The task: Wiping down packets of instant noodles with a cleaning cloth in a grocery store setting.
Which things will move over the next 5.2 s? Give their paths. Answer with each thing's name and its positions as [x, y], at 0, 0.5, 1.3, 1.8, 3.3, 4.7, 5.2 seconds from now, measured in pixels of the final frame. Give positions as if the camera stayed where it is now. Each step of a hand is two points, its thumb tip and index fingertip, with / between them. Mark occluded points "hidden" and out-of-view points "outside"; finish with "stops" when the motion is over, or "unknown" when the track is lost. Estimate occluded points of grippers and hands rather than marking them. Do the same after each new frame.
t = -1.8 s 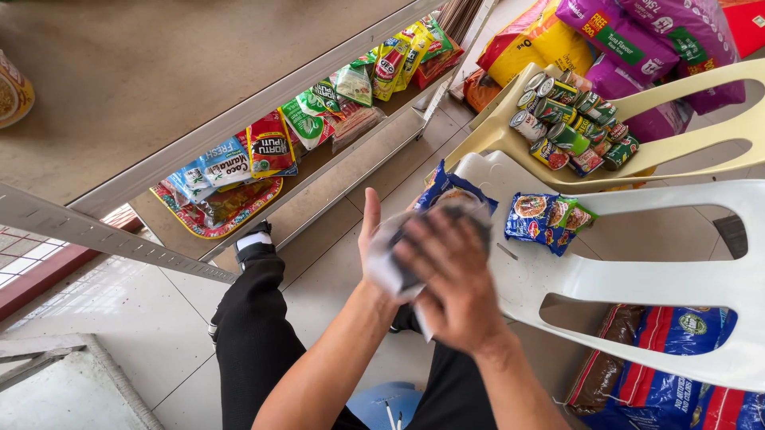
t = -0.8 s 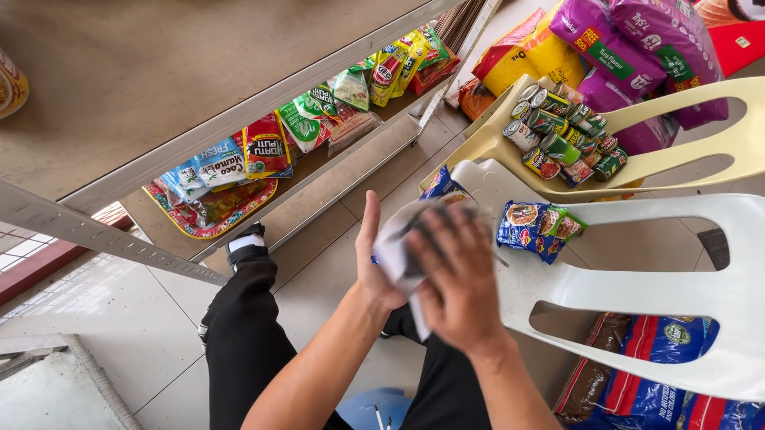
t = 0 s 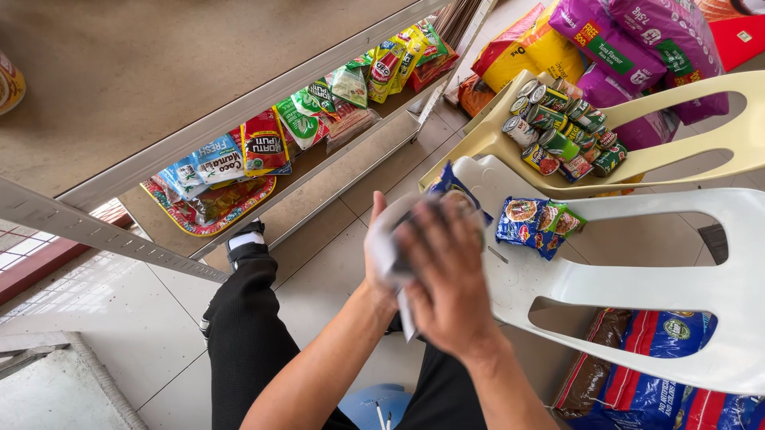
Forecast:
blue instant noodle packet: [442, 215] [426, 237] [424, 237] [430, 241] [434, 213] [435, 213] [428, 231]
gray and white cleaning cloth: [412, 245] [434, 221] [438, 233] [446, 232] [409, 252] [427, 232] [439, 215]
left hand: [370, 197]/[439, 202] [369, 198]/[451, 196] [364, 205]/[446, 206] [373, 215]/[445, 205] [365, 197]/[442, 207] [359, 191]/[453, 189] [367, 192]/[452, 188]
right hand: [417, 265]/[421, 218] [440, 238]/[450, 194] [432, 265]/[432, 219] [442, 263]/[442, 216] [403, 284]/[392, 245] [431, 253]/[434, 210] [443, 226]/[448, 186]

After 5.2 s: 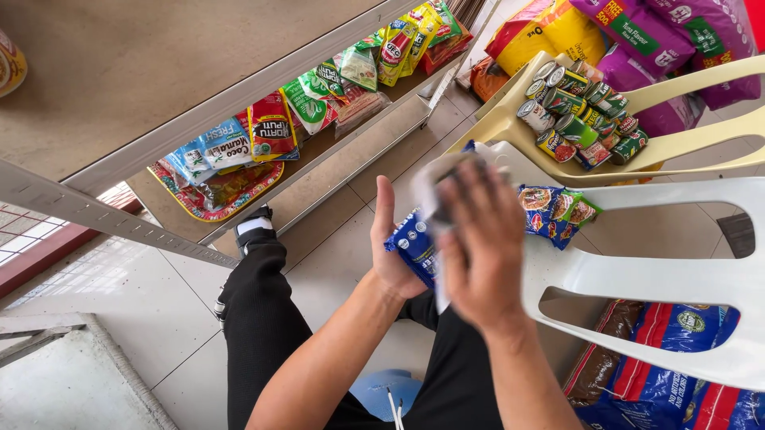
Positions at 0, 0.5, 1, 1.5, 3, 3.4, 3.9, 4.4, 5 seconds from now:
blue instant noodle packet: [436, 225] [441, 220] [443, 221] [440, 221] [458, 193] [468, 199] [436, 254] [457, 231] [458, 224]
gray and white cleaning cloth: [448, 209] [471, 208] [467, 213] [457, 209] [429, 254] [453, 258] [497, 263] [458, 311] [463, 254]
left hand: [373, 183]/[463, 180] [369, 182]/[467, 187] [375, 185]/[467, 186] [376, 184]/[464, 184] [366, 185]/[457, 198] [359, 184]/[468, 189] [324, 221]/[456, 200] [323, 227]/[446, 211] [380, 199]/[477, 197]
right hand: [452, 221]/[458, 178] [474, 218]/[480, 179] [467, 225]/[475, 185] [460, 221]/[469, 180] [421, 285]/[415, 235] [459, 289]/[450, 234] [474, 290]/[477, 230] [456, 327]/[452, 271] [459, 280]/[450, 237]

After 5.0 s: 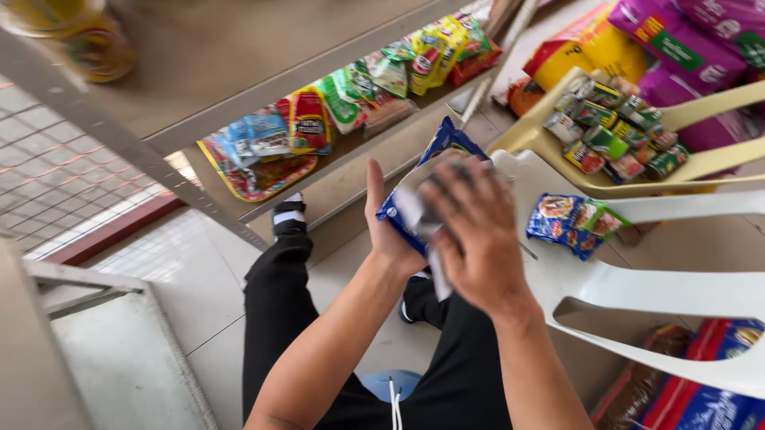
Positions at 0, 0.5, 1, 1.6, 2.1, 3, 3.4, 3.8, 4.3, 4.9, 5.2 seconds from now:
blue instant noodle packet: [436, 189] [451, 196] [451, 216] [482, 215] [462, 211] [442, 212] [446, 207] [455, 192] [445, 197] [463, 208] [442, 190]
gray and white cleaning cloth: [433, 209] [477, 189] [478, 191] [486, 256] [512, 228] [455, 196] [477, 193] [434, 208] [441, 217] [479, 220] [501, 203]
left hand: [369, 165]/[452, 163] [392, 163]/[475, 163] [413, 177]/[479, 180] [463, 200]/[483, 178] [459, 205]/[454, 187] [408, 182]/[472, 189] [395, 175]/[468, 181] [388, 176]/[461, 187] [400, 184]/[452, 189] [448, 188]/[459, 170] [439, 189]/[430, 180]
right hand: [429, 233]/[420, 192] [471, 209]/[470, 173] [472, 198]/[478, 164] [514, 204]/[497, 184] [540, 201]/[526, 179] [453, 206]/[464, 168] [472, 201]/[484, 165] [427, 237]/[426, 196] [437, 232]/[441, 195] [491, 208]/[478, 188] [512, 187]/[478, 177]

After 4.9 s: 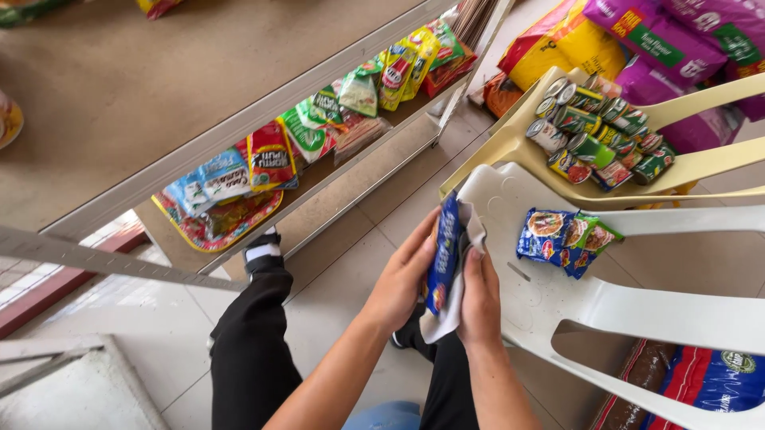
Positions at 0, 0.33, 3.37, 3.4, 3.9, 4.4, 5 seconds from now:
blue instant noodle packet: [445, 254] [421, 228] outside outside hidden hidden hidden
blue instant noodle packet: [541, 236] [541, 236] [541, 236] [541, 236] [541, 236] [540, 250] [529, 217]
gray and white cleaning cloth: [463, 265] [486, 237] hidden hidden hidden [375, 226] [376, 255]
left hand: [426, 236]/[437, 209] [418, 230]/[408, 216] outside outside [559, 200]/[554, 174] [544, 272]/[546, 224] [531, 215]/[525, 211]
right hand: [474, 254]/[459, 227] [496, 220]/[460, 209] unknown

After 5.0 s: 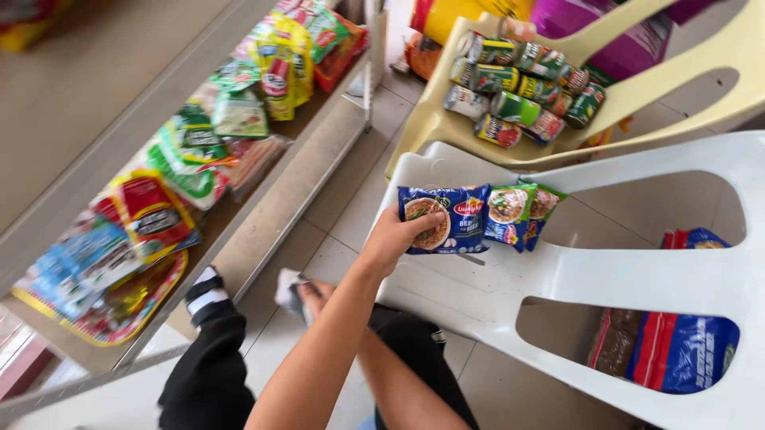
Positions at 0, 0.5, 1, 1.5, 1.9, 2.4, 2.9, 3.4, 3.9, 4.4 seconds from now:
blue instant noodle packet: [443, 219] [345, 282] [304, 339] [272, 340] [299, 364] [312, 360] [307, 354] [301, 351] [319, 335] [301, 337]
gray and white cleaning cloth: [293, 294] [434, 325] [316, 410] [275, 396] [338, 345] [343, 345] [301, 377] [279, 423] [264, 426] [282, 383]
left hand: [441, 220]/[438, 212] [345, 304]/[335, 261] [249, 321]/[316, 271] [203, 316]/[314, 307] [232, 307]/[344, 296] [297, 307]/[349, 302] [290, 298]/[347, 291] [262, 295]/[350, 287] [258, 292]/[340, 303] [243, 303]/[320, 308]
right hand: [304, 285]/[299, 289] [450, 308]/[436, 293] outside/[284, 400] [277, 425]/[247, 380] [328, 358]/[322, 304] [328, 344]/[324, 291] [302, 411]/[282, 352] outside/[250, 416] outside/[240, 403] [277, 427]/[260, 373]

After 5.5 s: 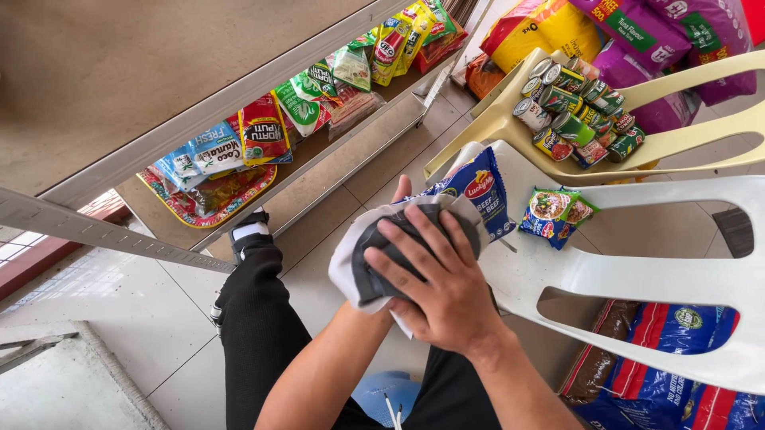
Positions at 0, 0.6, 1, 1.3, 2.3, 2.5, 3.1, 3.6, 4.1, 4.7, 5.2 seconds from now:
blue instant noodle packet: [460, 205] [457, 207] [444, 213] [436, 221] [457, 196] [431, 226] [438, 221] [442, 234] [446, 228] [433, 224] [434, 218]
gray and white cleaning cloth: [404, 253] [401, 252] [436, 230] [462, 221] [420, 231] [461, 202] [449, 229] [497, 199] [507, 201] [450, 216] [438, 227]
left hand: [395, 195]/[430, 196] [398, 192]/[438, 195] [401, 189]/[456, 187] [399, 183]/[458, 189] [397, 208]/[434, 196] [401, 189]/[456, 193] [408, 186]/[460, 191] [408, 187]/[466, 197] [404, 184]/[469, 198] [410, 192]/[461, 186] [395, 183]/[457, 187]
right hand: [395, 278]/[385, 230] [390, 282]/[387, 233] [436, 242]/[461, 193] [456, 233]/[482, 185] [416, 247]/[417, 202] [453, 210]/[464, 168] [453, 250]/[465, 206] [495, 210]/[514, 170] [508, 204]/[520, 170] [443, 219]/[465, 176] [445, 223]/[458, 186]

